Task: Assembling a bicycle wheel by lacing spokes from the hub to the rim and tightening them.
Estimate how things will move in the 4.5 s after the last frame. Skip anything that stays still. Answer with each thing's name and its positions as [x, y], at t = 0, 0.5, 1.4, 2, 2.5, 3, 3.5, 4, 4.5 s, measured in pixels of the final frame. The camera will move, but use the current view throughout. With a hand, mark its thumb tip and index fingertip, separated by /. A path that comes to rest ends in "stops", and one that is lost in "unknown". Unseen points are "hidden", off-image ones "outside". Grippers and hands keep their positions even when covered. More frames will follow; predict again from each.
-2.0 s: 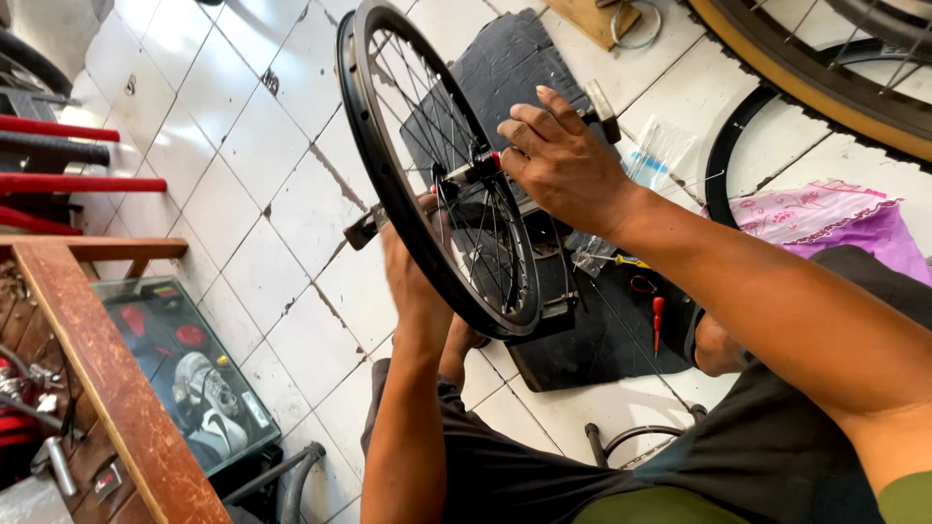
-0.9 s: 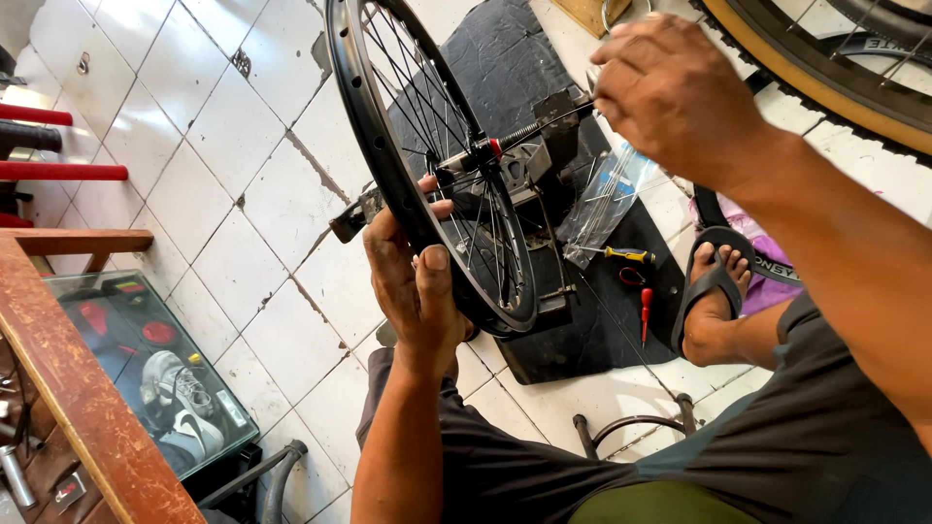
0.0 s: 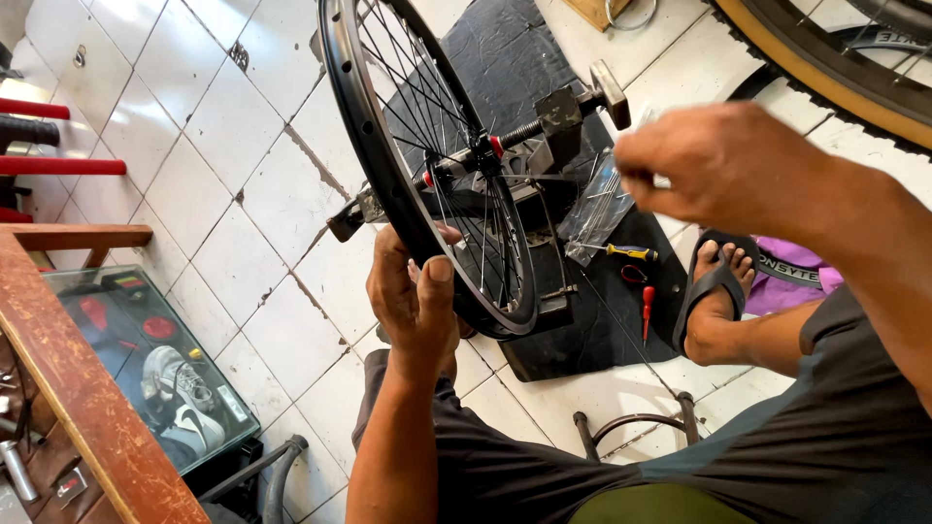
black spoked bicycle wheel with red hub: [431, 160] [436, 152] [437, 155] [438, 152] [437, 152] [435, 153] [437, 151] [440, 149] [447, 141]
left hand: [442, 263]/[443, 235] [417, 274]/[442, 244] [452, 275]/[454, 262] [447, 262]/[451, 243] [448, 267]/[449, 246] [458, 272]/[458, 252] [450, 272]/[459, 264] [416, 245]/[431, 249] [467, 296]/[438, 247]
right hand: [624, 161]/[638, 170] [551, 218]/[558, 206] [468, 98]/[457, 75] [461, 177]/[448, 167] [473, 168]/[448, 153] [466, 227]/[459, 213] [453, 230]/[464, 211] [444, 232]/[438, 214] [440, 200]/[439, 202]

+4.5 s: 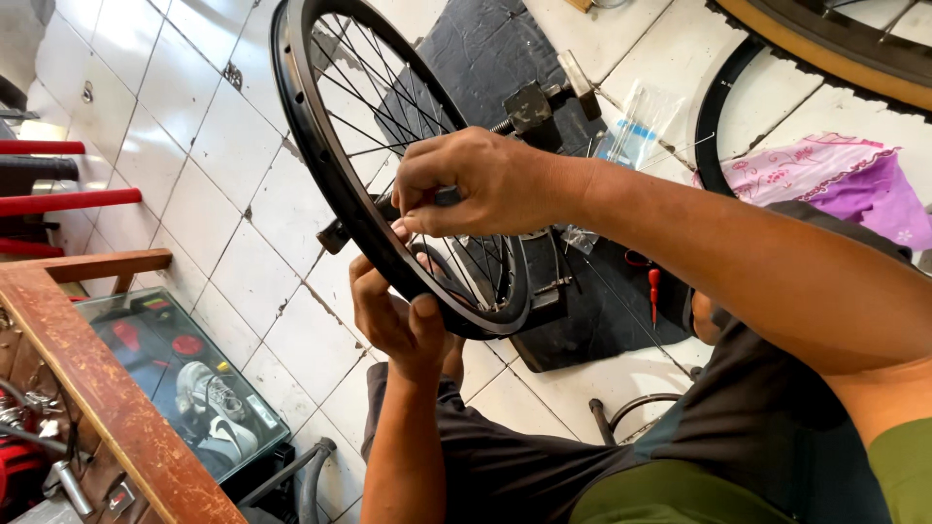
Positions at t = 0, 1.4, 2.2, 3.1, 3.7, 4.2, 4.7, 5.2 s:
left hand: [436, 312]/[411, 263] [418, 292]/[402, 255] [474, 334]/[458, 314] [430, 313]/[438, 293] [444, 278]/[454, 279] [473, 284]/[477, 289] [486, 296]/[491, 305] [489, 282]/[496, 294]
right hand: [404, 220]/[404, 221] [429, 262]/[413, 246] [455, 282]/[450, 271] [478, 279]/[474, 278] [481, 291]/[485, 294] [474, 255]/[480, 270] [485, 256]/[488, 258] [473, 255]/[482, 218]

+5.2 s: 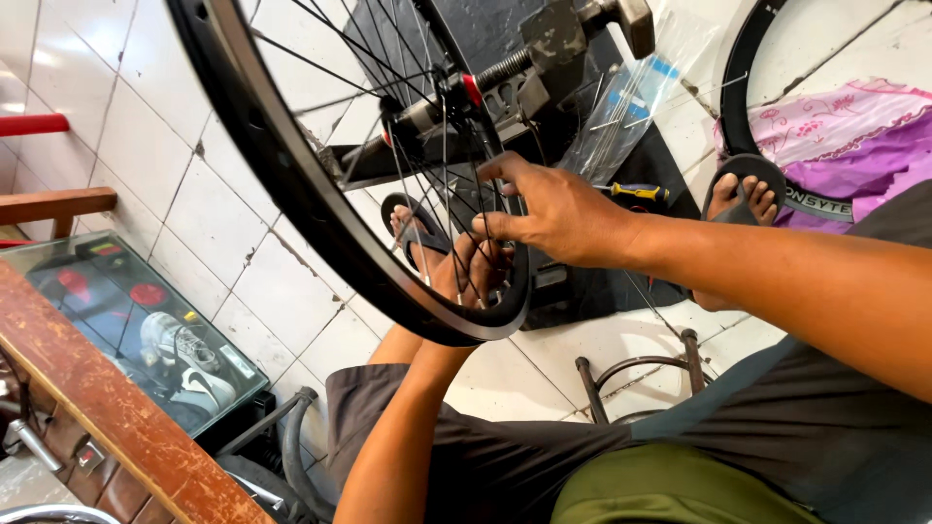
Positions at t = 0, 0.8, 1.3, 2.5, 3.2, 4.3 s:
black spoked bicycle wheel with red hub: [371, 116] [374, 106] [385, 112] [400, 132] [417, 125] [370, 151]
long silver spoke: [648, 301] [648, 301] [648, 301] [648, 301] [559, 255] outside
left hand: [486, 248]/[493, 260] [489, 226]/[501, 244] [488, 254]/[499, 236] [505, 276]/[521, 278] [483, 267]/[493, 264] [418, 157]/[440, 132]
right hand: [472, 224]/[481, 175] [477, 202]/[469, 188] [473, 167]/[480, 180] [606, 249]/[623, 240] [591, 253]/[598, 237] [656, 276]/[655, 250]

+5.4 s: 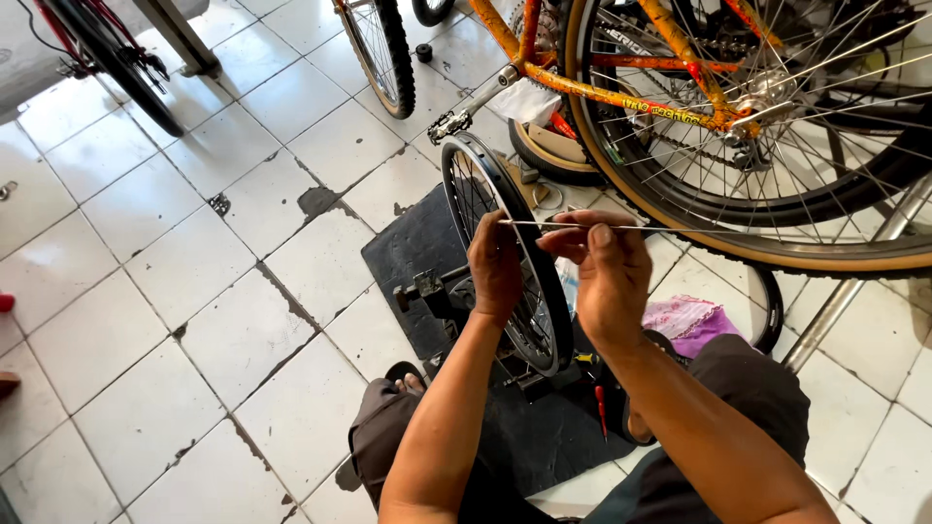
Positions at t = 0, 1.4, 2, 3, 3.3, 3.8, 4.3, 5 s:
long silver spoke: [612, 227] [488, 113] [483, 126] [490, 143] [490, 136] [497, 127] [507, 124] [553, 103]
left hand: [511, 223]/[520, 219] [509, 200]/[515, 197] [509, 199]/[513, 191] [509, 199]/[513, 186] [507, 203]/[511, 192] [503, 203]/[506, 198] [506, 208]/[510, 202] [516, 212]/[507, 200]
right hand: [603, 228]/[580, 218] [484, 150]/[483, 150] [489, 135]/[488, 139] [494, 135]/[493, 140] [491, 151]/[491, 154] [492, 161]/[493, 164] [505, 157]/[492, 148] [521, 167]/[525, 164]

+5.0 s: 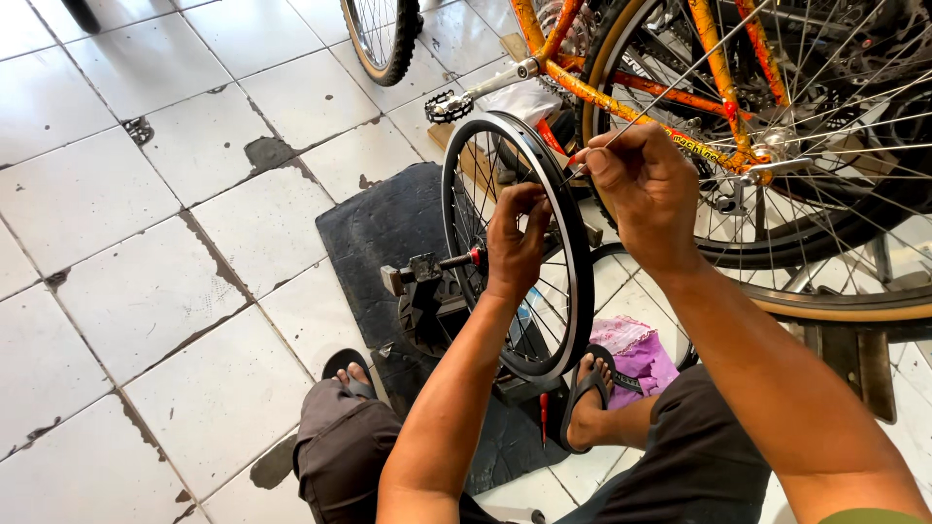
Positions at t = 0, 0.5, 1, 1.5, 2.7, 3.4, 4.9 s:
black spoked bicycle wheel with red hub: [517, 250] [516, 250] [516, 251] [516, 249] [517, 252] [516, 254] [469, 254]
long silver spoke: [674, 84] [690, 83] [698, 86] [691, 77] [694, 78] [770, 114] [516, 418]
left hand: [548, 200]/[541, 185] [545, 196]/[551, 192] [544, 194]/[551, 193] [546, 199]/[553, 197] [548, 203]/[548, 197] [545, 209]/[549, 204] [522, 364]/[524, 357]
right hand: [598, 149]/[598, 147] [617, 147]/[602, 109] [610, 146]/[587, 114] [613, 137]/[600, 128] [613, 140]/[614, 140] [710, 144]/[676, 135] [522, 420]/[526, 425]

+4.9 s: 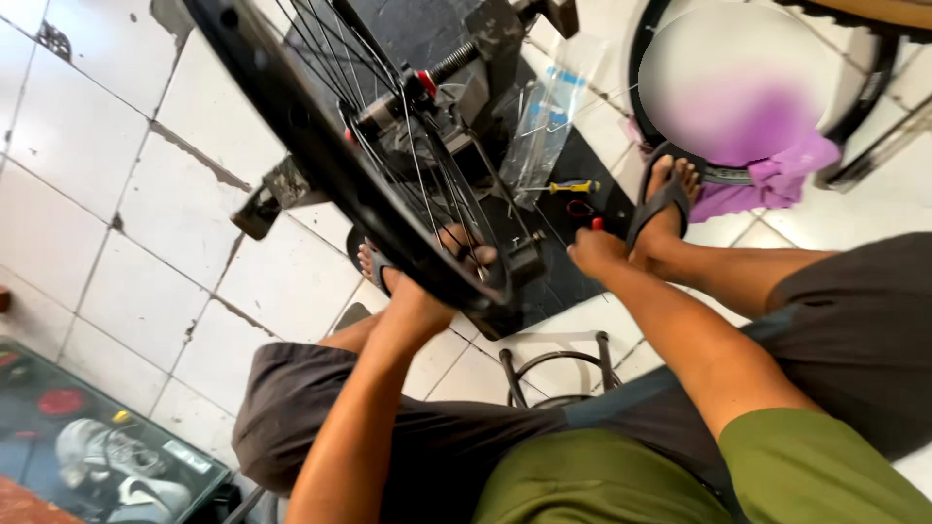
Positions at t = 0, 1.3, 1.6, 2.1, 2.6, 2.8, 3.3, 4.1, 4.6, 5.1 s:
black spoked bicycle wheel with red hub: [371, 124] [390, 87] [366, 89] [346, 100] [339, 97] [335, 94] [332, 95] [340, 99] [341, 102] [353, 106]
small red and black ring-shaped spoke wrench: [580, 208] [609, 149] [511, 182] [478, 216] [463, 222] [461, 225] [458, 223] [470, 232] [465, 230] [492, 151]
left hand: [491, 259]/[494, 248] [477, 234]/[475, 246] [467, 240]/[473, 244] [505, 284]/[485, 260] [494, 275]/[483, 262] [496, 274]/[485, 262] [486, 279]/[464, 247] [487, 284]/[460, 247] [491, 286]/[475, 256] [469, 305]/[442, 272]
right hand: [573, 254]/[582, 254] [578, 187]/[605, 152] [492, 206]/[511, 166] [478, 222]/[465, 205] [473, 226]/[449, 202] [471, 221]/[447, 197] [464, 232]/[450, 207] [459, 233]/[451, 220] [472, 217]/[468, 235] [482, 158]/[485, 139]

